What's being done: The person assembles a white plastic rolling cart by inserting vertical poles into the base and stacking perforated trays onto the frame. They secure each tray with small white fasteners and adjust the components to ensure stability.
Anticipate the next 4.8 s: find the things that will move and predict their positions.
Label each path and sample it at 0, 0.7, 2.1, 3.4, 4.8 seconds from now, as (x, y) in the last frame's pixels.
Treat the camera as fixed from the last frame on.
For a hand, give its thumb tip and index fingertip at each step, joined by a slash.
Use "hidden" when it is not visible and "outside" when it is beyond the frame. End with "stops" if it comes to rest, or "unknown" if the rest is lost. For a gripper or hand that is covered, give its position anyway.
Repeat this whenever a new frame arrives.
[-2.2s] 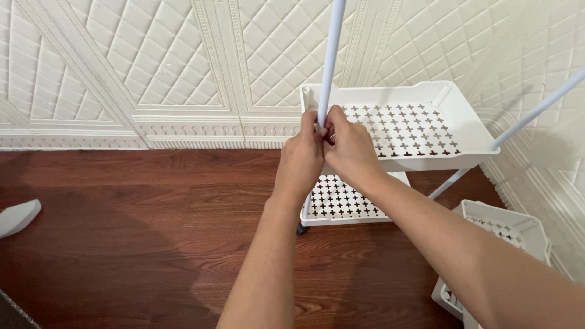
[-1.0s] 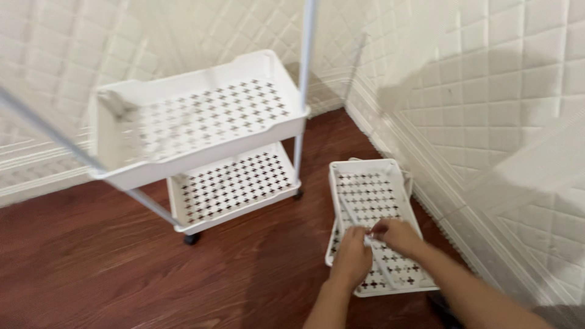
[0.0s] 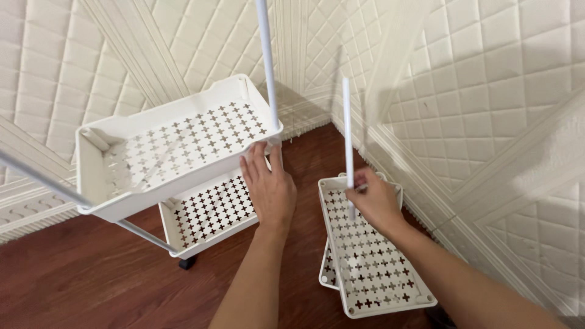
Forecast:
white rolling cart frame: (192, 164) (188, 174) (169, 174) (180, 180) (173, 168)
white cart pole: (348, 146) (304, 75) (198, 89) (203, 112) (189, 150)
left hand: (277, 173)/(273, 144) (261, 203)/(230, 209) (213, 186)/(209, 179) (223, 188)/(218, 186) (384, 211)/(382, 203)
right hand: (348, 191)/(354, 181) (293, 139)/(301, 128) (189, 167)/(188, 138) (188, 183)/(199, 179) (406, 218)/(403, 215)

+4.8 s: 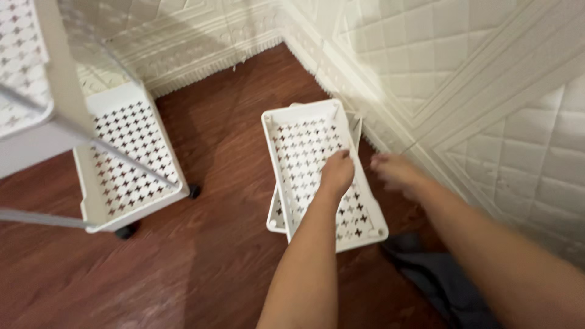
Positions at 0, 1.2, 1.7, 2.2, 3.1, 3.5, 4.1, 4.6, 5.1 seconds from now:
white rolling cart frame: (91, 137) (91, 137) (91, 137) (91, 137) (46, 134) (51, 153) (37, 168) (40, 177) (52, 172)
white cart pole: hidden hidden (299, 164) (197, 82) outside outside outside outside outside
white perforated tray: (320, 174) (307, 177) (288, 193) stops
left hand: (347, 158)/(347, 148) (302, 191)/(279, 181) (297, 185)/(293, 184) (131, 102)/(70, 60) outside outside (11, 59)/(13, 45) outside (10, 66)/(8, 47)
right hand: (373, 164)/(373, 160) (319, 159)/(312, 153) (299, 178)/(299, 180) (156, 96)/(165, 102) outside outside outside outside outside

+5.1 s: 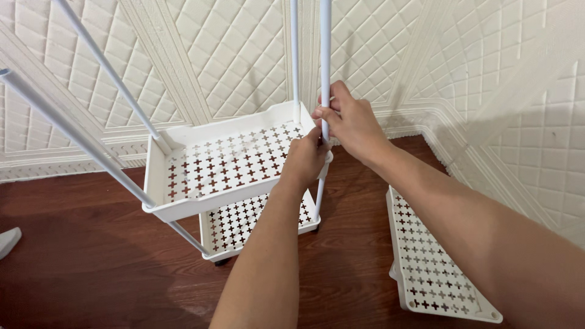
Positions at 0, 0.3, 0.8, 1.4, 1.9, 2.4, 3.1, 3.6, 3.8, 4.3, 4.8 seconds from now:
white rolling cart frame: (238, 178) (237, 178) (236, 182) (251, 167) (254, 161) (237, 159) stops
white cart pole: (325, 69) (331, 70) (344, 73) (358, 72) (361, 72) (334, 124) stops
white perforated tray: (437, 260) (437, 260) (437, 260) (437, 260) (437, 260) (437, 260) (409, 229) (453, 227) (484, 211) (526, 125) (320, 58)
left hand: (328, 145)/(326, 134) (328, 148)/(327, 140) (333, 150)/(332, 141) (346, 149)/(344, 140) (346, 149)/(340, 137) (425, 219)/(411, 204) (378, 250)/(374, 245) (383, 226)/(382, 221) (394, 197)/(393, 193) (371, 121)/(373, 103) (219, 61)/(227, 46)
right hand: (319, 110)/(322, 103) (322, 112)/(323, 106) (330, 113)/(333, 109) (346, 111)/(351, 107) (356, 111)/(360, 96) (459, 194)/(450, 192) (438, 260)/(447, 247) (481, 243)/(483, 235) (513, 240)/(504, 229) (582, 192)/(566, 181) (384, 136)/(380, 124)

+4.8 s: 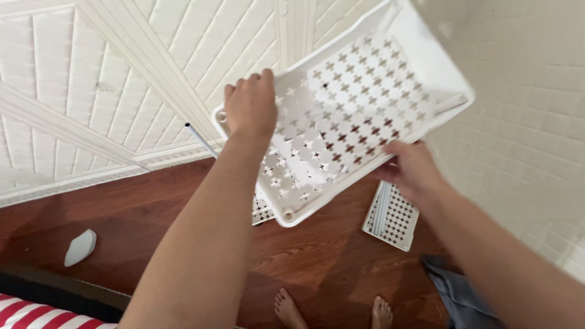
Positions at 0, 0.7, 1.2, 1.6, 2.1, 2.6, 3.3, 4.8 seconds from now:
white perforated tray: (347, 114) (300, 112) (291, 99) (331, 86) (332, 87) (315, 83) (319, 86) (310, 83)
left hand: (261, 97)/(265, 85) (206, 129)/(194, 94) (207, 136)/(194, 125) (245, 105)/(239, 92) (243, 104)/(234, 96) (228, 128)/(240, 146) (230, 160)/(246, 172) (219, 145)/(242, 145)
right hand: (385, 147)/(380, 135) (323, 149)/(331, 143) (317, 144)/(326, 134) (353, 130)/(367, 124) (352, 133)/(351, 130) (339, 124)/(335, 123) (343, 124)/(348, 122) (341, 121)/(339, 119)

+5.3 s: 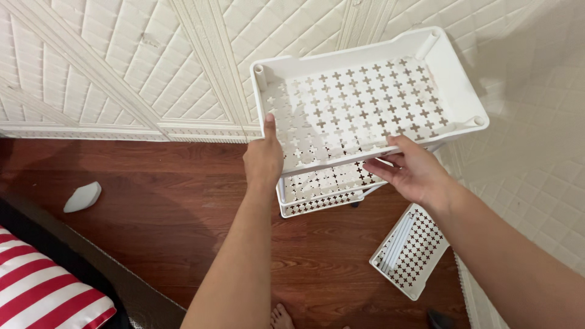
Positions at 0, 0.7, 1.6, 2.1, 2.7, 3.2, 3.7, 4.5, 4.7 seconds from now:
white rolling cart frame: (324, 187) (324, 187) (324, 187) (324, 187) (354, 169) (313, 172) (302, 180) (294, 178) (293, 179)
white perforated tray: (364, 105) (357, 105) (356, 102) (357, 103) (350, 108) (311, 104) (303, 110) stops
left hand: (270, 114)/(278, 150) (264, 120)/(275, 156) (263, 122)/(275, 156) (266, 124)/(281, 157) (264, 122)/(271, 153) (232, 117)/(211, 135) (392, 133)/(394, 127) (385, 132)/(391, 127) (386, 133)/(392, 125)
right hand: (389, 138)/(385, 137) (368, 147)/(363, 154) (292, 163)/(287, 150) (290, 166)/(285, 162) (302, 166)/(295, 160) (409, 112)/(413, 102) (406, 113)/(402, 116) (412, 107)/(398, 118) (411, 108)/(396, 119)

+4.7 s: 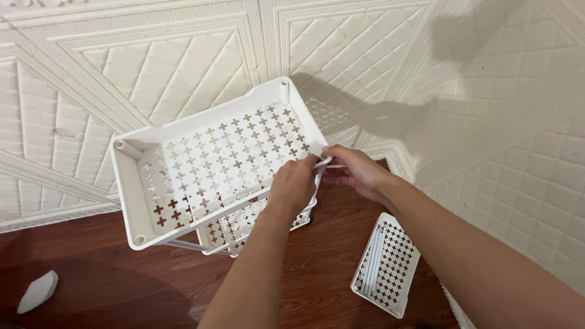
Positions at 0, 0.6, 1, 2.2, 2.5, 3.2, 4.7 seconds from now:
white rolling cart frame: (242, 227) (239, 224) (234, 226) (221, 223) (218, 225) stops
white perforated tray: (221, 164) (221, 159) (217, 158) (209, 152) (207, 152) stops
left hand: (312, 172)/(317, 164) (308, 177)/(314, 165) (305, 179)/(312, 164) (295, 182)/(300, 174) stops
right hand: (327, 147)/(319, 158) (326, 147)/(315, 155) (326, 148)/(315, 156) (309, 176)/(301, 171) (307, 179)/(299, 172) (310, 182)/(301, 177) (309, 190)/(302, 186)

